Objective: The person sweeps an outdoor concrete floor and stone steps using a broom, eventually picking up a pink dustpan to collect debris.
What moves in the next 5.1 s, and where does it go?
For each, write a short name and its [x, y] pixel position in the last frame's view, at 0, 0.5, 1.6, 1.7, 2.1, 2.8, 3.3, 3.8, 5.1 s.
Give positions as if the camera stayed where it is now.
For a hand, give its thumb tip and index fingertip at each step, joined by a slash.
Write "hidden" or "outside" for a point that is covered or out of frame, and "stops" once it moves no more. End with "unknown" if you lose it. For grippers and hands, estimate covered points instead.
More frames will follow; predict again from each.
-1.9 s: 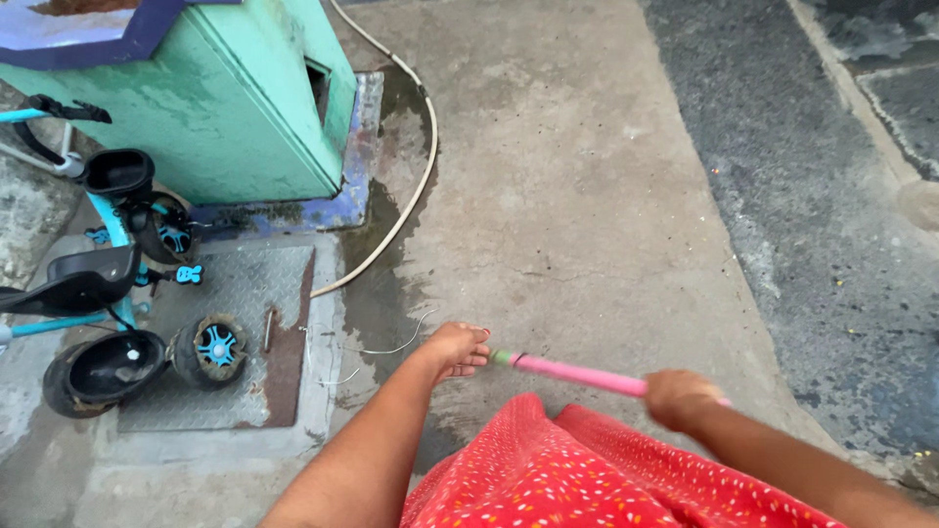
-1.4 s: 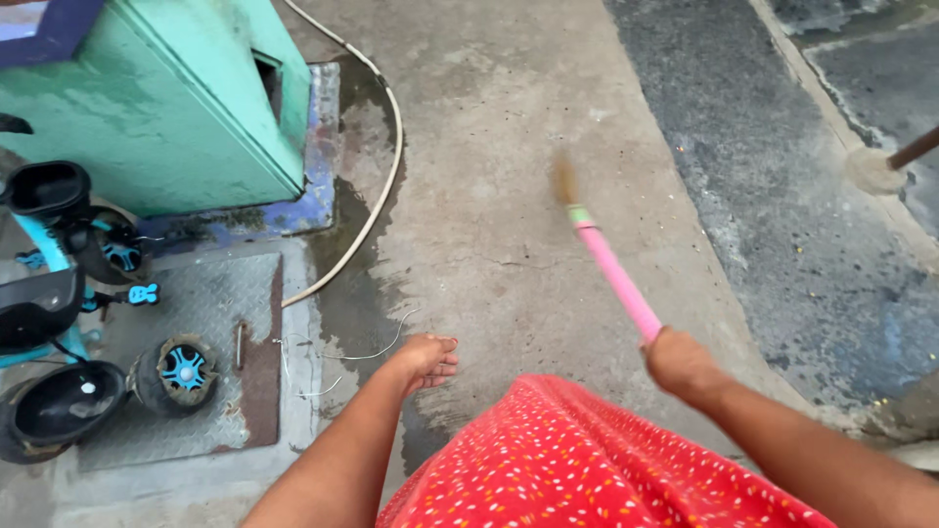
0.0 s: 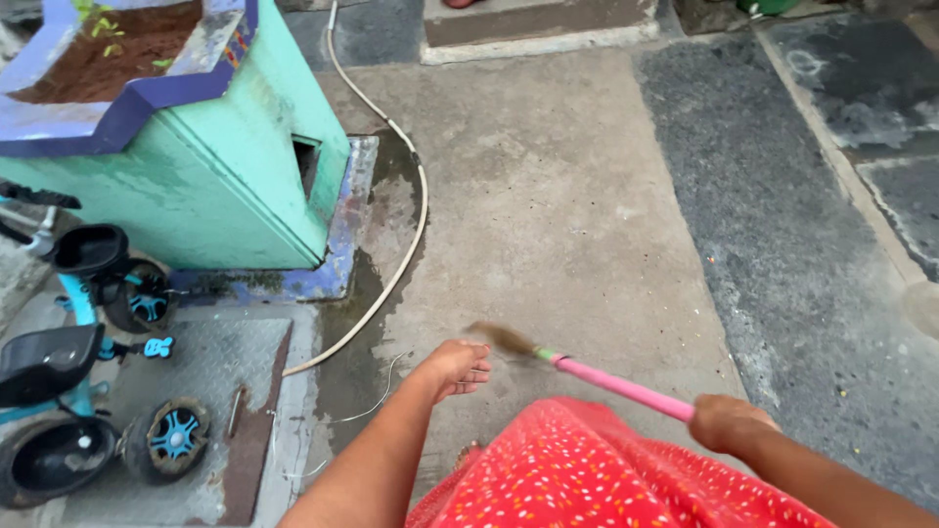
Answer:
grass broom with pink handle: [584, 373] [586, 326] [541, 352] [539, 382] [707, 377] [607, 398] [670, 369] [635, 288] [497, 283]
left hand: [487, 350]/[488, 352] [440, 332]/[443, 334] [455, 338]/[457, 341] [467, 336]/[469, 339] [480, 346]/[481, 350] [475, 354]/[474, 356] [480, 360]/[479, 361] [486, 361]/[485, 363] [464, 264]/[468, 270]
right hand: [701, 420]/[706, 420] [641, 416]/[654, 416] [624, 425]/[641, 422] [643, 444]/[658, 432] [752, 443]/[769, 453] [749, 461]/[765, 460] [738, 463]/[759, 469] [694, 402]/[708, 417] [581, 318]/[588, 317]

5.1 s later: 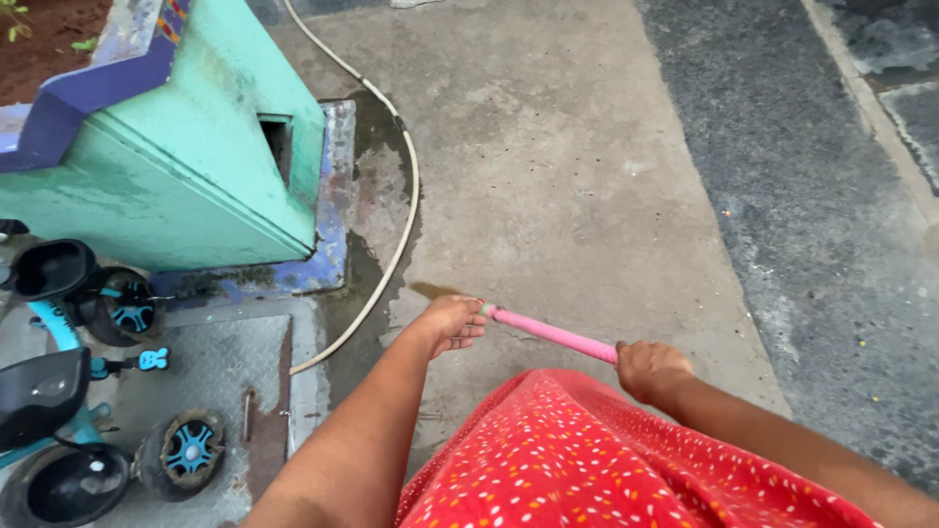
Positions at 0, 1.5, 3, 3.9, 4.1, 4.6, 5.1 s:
grass broom with pink handle: [519, 321] [595, 142] [608, 162] [586, 116] [561, 57] [516, 113] [525, 49]
left hand: [481, 305]/[484, 306] [467, 210]/[469, 217] [427, 165]/[431, 172] [407, 107]/[413, 114] [415, 95]/[419, 105] [450, 65]/[456, 75] [441, 84]/[444, 95]
right hand: [624, 364]/[630, 356] [650, 235]/[663, 237] [617, 220]/[622, 233] [601, 158]/[604, 170] [565, 127]/[576, 143] [571, 156]/[580, 166] [557, 116]/[566, 124]

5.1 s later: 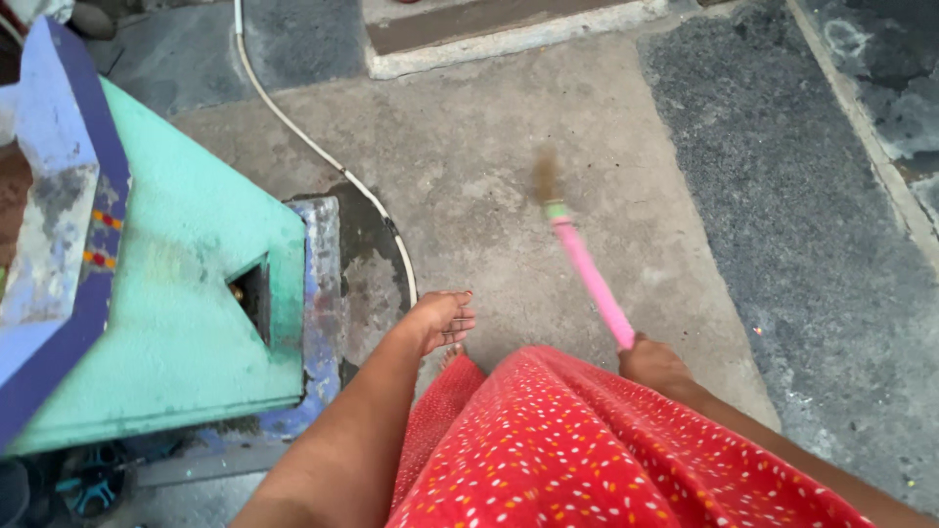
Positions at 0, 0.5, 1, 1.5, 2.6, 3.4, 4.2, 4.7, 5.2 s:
grass broom with pink handle: [575, 249] [581, 299] [499, 227] [638, 294] [647, 252] [595, 273] [487, 189] [596, 248] [526, 158]
left hand: [469, 298]/[471, 301] [447, 253]/[450, 257] [452, 238]/[457, 243] [471, 227]/[473, 234] [467, 218]/[471, 224] [481, 201]/[482, 208] [519, 149]/[521, 158] [465, 142]/[468, 153] [469, 147]/[474, 156]
right hand: [629, 354]/[639, 354] [637, 390]/[654, 395] [563, 302]/[579, 305] [661, 358]/[662, 379] [640, 327]/[642, 348] [650, 343]/[648, 356] [540, 254]/[553, 255] [615, 327]/[624, 342] [560, 250]/[577, 258]

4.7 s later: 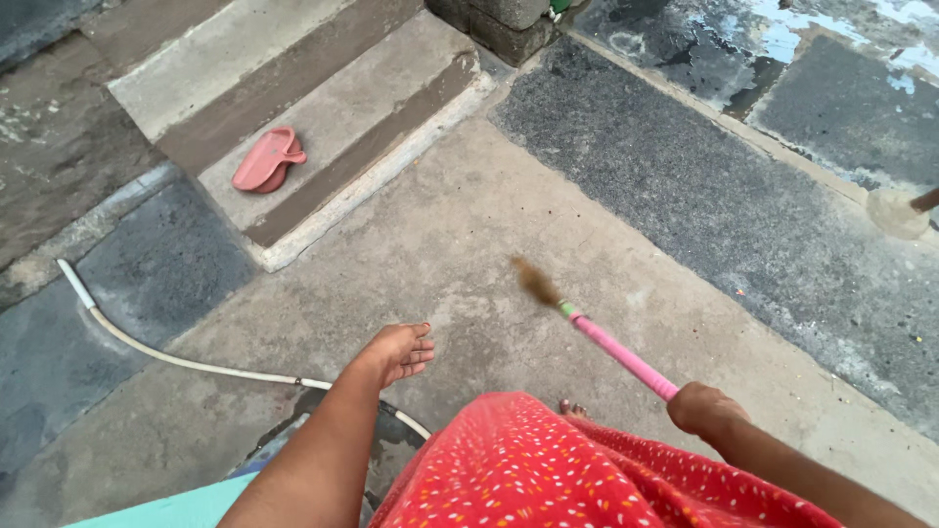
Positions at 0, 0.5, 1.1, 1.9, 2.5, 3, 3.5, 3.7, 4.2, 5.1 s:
grass broom with pink handle: [597, 334] [497, 306] [580, 284] [351, 315] [403, 331] [421, 331] [434, 279] [412, 296] [482, 262] [475, 242]
left hand: [426, 326]/[430, 331] [434, 329]/[438, 330] [413, 333]/[418, 336] [363, 347]/[359, 351] [385, 397]/[388, 394] [415, 392]/[413, 392] [443, 342]/[439, 340] [435, 331]/[432, 333] [450, 338]/[448, 320] [460, 309]/[458, 309]
right hand: [677, 400]/[690, 406] [597, 375]/[609, 367] [622, 344]/[635, 350] [565, 289]/[573, 293] [618, 319]/[618, 324] [666, 325]/[672, 328] [686, 324]/[694, 328] [692, 325]/[699, 330] [643, 307]/[651, 307] [713, 335]/[723, 336]

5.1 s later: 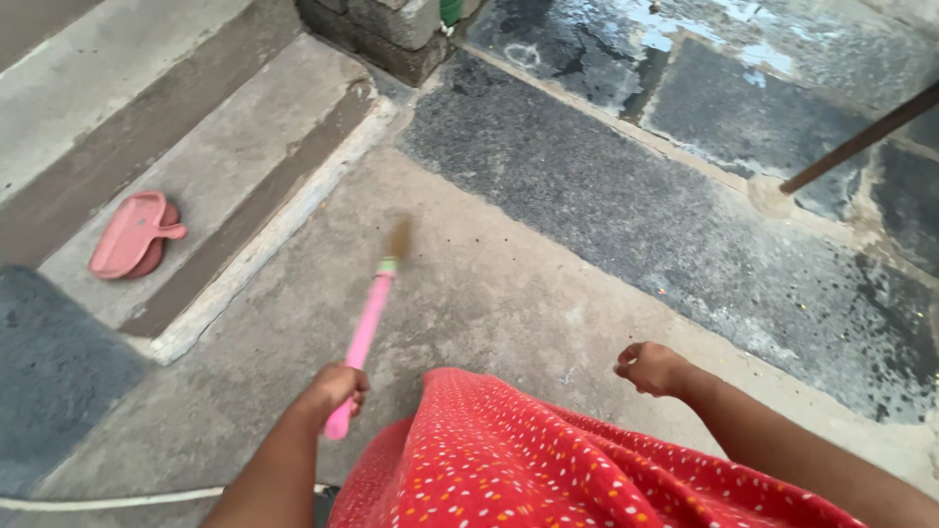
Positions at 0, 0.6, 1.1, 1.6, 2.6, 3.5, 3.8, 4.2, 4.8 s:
grass broom with pink handle: [374, 304] [456, 324] [292, 329] [390, 317] [206, 319] [169, 285] [272, 268] [214, 275] [277, 202]
left hand: [366, 383]/[363, 382] [418, 381]/[422, 364] [329, 365]/[325, 366] [360, 387]/[356, 362] [198, 388]/[195, 376] [178, 349]/[180, 338] [207, 334]/[218, 314] [228, 323]/[227, 323] [279, 258]/[277, 253]
right hand: [617, 369]/[624, 366] [639, 374]/[646, 375] [612, 368]/[620, 364] [563, 350]/[571, 347] [341, 206]/[348, 224] [351, 172]/[355, 192] [388, 189]/[394, 203] [403, 218]/[409, 230] [458, 227]/[465, 238]

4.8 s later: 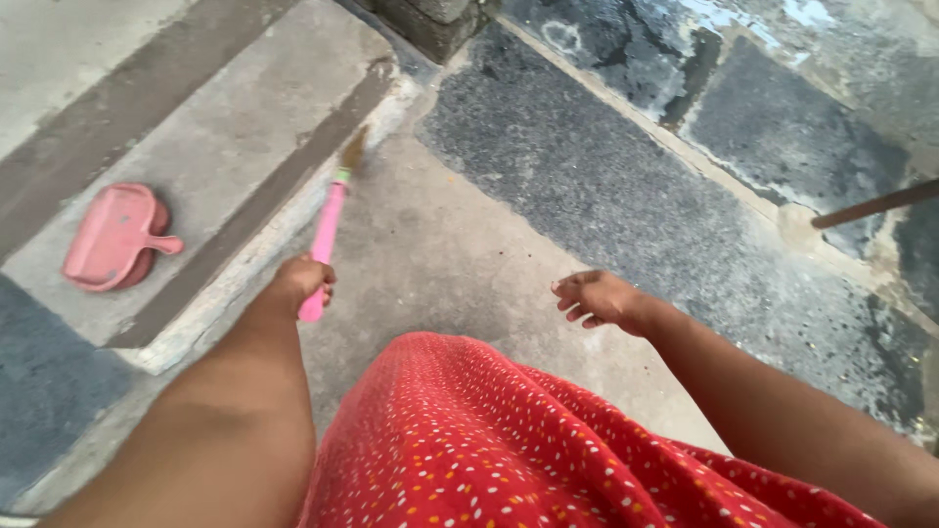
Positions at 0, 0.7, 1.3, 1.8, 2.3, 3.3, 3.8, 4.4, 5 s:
grass broom with pink handle: [332, 210] [365, 212] [352, 273] [381, 321] [344, 278] [391, 337] [458, 326] [509, 341] [500, 297]
left hand: [332, 278]/[328, 269] [350, 288]/[349, 277] [308, 354]/[311, 338] [369, 383]/[367, 385] [376, 381]/[376, 382] [296, 321]/[299, 323] [336, 296]/[338, 297] [393, 296]/[391, 301] [373, 293]/[372, 295]
right hand: [558, 287]/[557, 292] [558, 304]/[558, 306] [569, 333]/[572, 335] [551, 364]/[550, 368] [343, 351]/[343, 356] [457, 378]/[462, 394] [514, 388]/[517, 393] [579, 420]/[581, 416] [546, 405]/[552, 401]

